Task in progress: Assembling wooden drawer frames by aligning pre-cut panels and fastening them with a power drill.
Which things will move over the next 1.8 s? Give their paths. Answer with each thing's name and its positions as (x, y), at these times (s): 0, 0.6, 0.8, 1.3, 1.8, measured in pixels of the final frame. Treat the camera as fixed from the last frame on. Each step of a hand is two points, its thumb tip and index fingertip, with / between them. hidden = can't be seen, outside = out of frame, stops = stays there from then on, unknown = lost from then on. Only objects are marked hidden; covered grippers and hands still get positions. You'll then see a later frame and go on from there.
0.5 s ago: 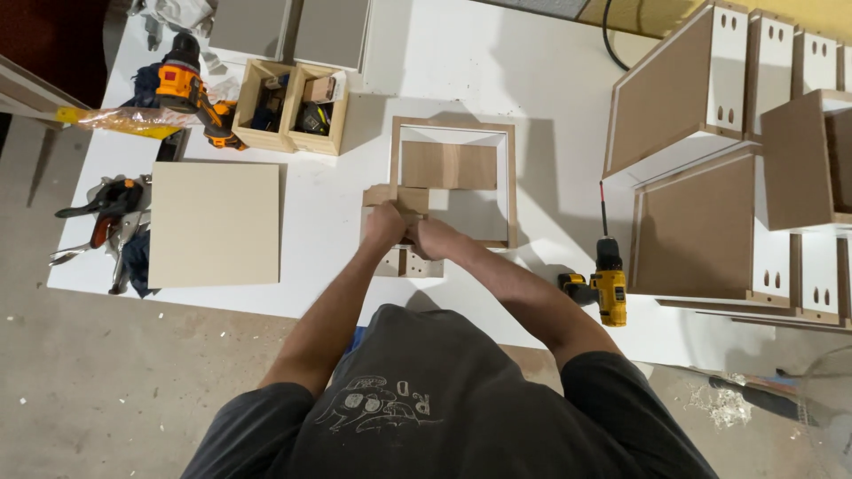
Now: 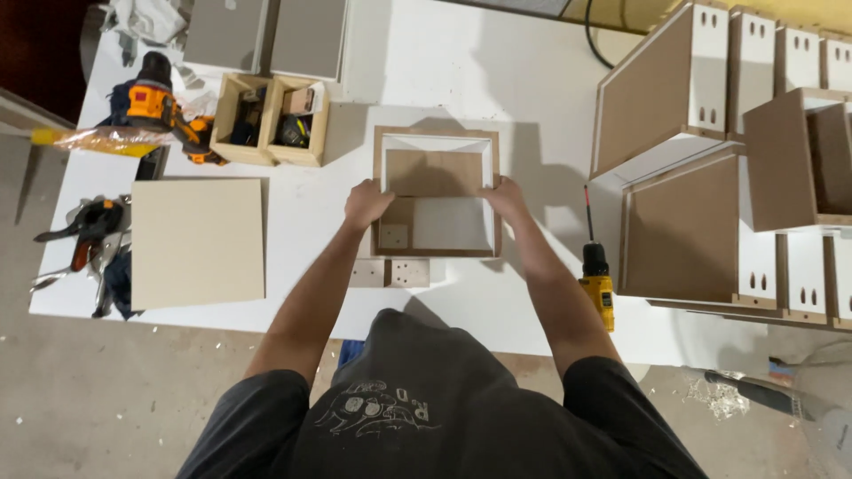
right hand: (475, 186)/(492, 180) (477, 192)/(494, 171) (413, 274)/(422, 249) (408, 259)/(416, 259) (405, 259)/(402, 252)

